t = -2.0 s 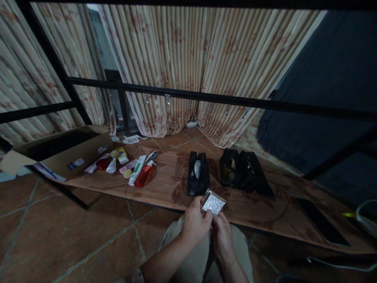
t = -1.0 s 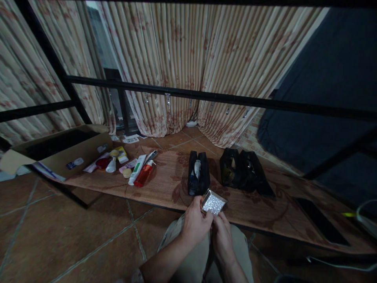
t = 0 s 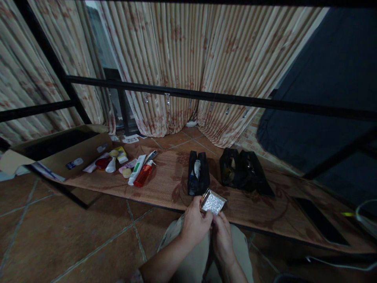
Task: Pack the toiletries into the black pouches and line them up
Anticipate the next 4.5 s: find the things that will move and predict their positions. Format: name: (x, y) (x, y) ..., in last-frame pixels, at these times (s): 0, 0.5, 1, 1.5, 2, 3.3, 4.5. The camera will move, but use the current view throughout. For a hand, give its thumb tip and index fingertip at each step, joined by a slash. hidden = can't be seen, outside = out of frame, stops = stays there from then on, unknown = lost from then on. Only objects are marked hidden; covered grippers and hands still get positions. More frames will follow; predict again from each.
left hand: (208, 212)/(208, 203) (208, 212)/(207, 202) (208, 212)/(207, 202) (207, 211)/(207, 201) (207, 211)/(207, 200) (206, 207)/(208, 199) (202, 205)/(205, 196)

